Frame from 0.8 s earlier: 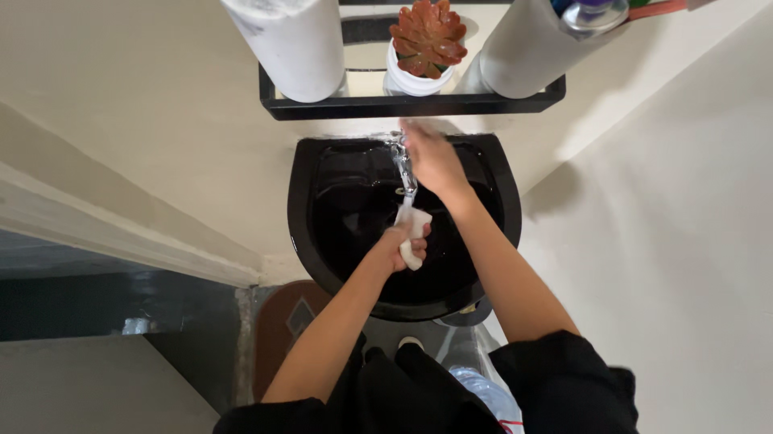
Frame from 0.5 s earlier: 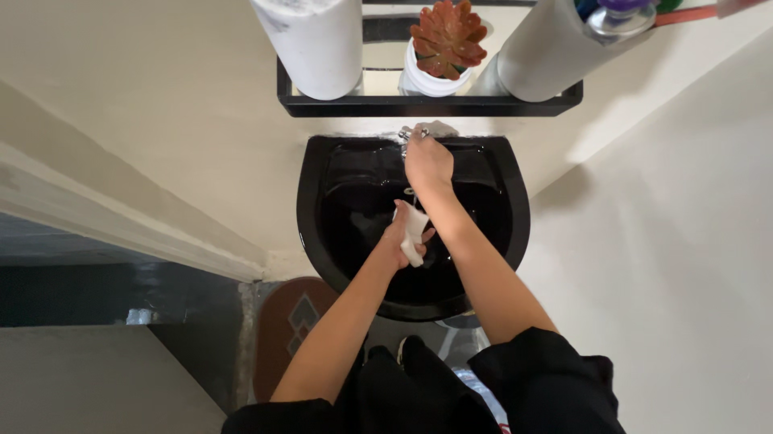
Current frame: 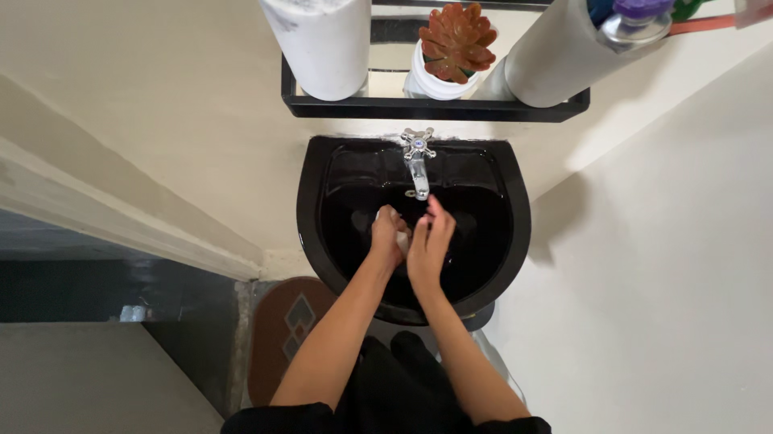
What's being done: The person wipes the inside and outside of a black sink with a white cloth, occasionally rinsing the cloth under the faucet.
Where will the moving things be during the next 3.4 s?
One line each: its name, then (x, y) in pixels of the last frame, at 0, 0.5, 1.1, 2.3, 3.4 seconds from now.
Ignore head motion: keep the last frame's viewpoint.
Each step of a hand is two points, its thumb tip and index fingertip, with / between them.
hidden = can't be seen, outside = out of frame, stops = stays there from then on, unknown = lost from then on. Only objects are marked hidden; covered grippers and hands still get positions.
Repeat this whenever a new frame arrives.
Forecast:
white cloth: (401, 240) (398, 227) hidden (376, 185) (350, 152)
left hand: (391, 206)/(391, 218) (392, 208)/(407, 215) (397, 213)/(411, 217) (355, 161)/(354, 147) (337, 176)/(313, 146)
right hand: (422, 219)/(430, 198) (387, 224)/(385, 206) (404, 219)/(393, 220) (385, 193)/(377, 194) (371, 179)/(366, 159)

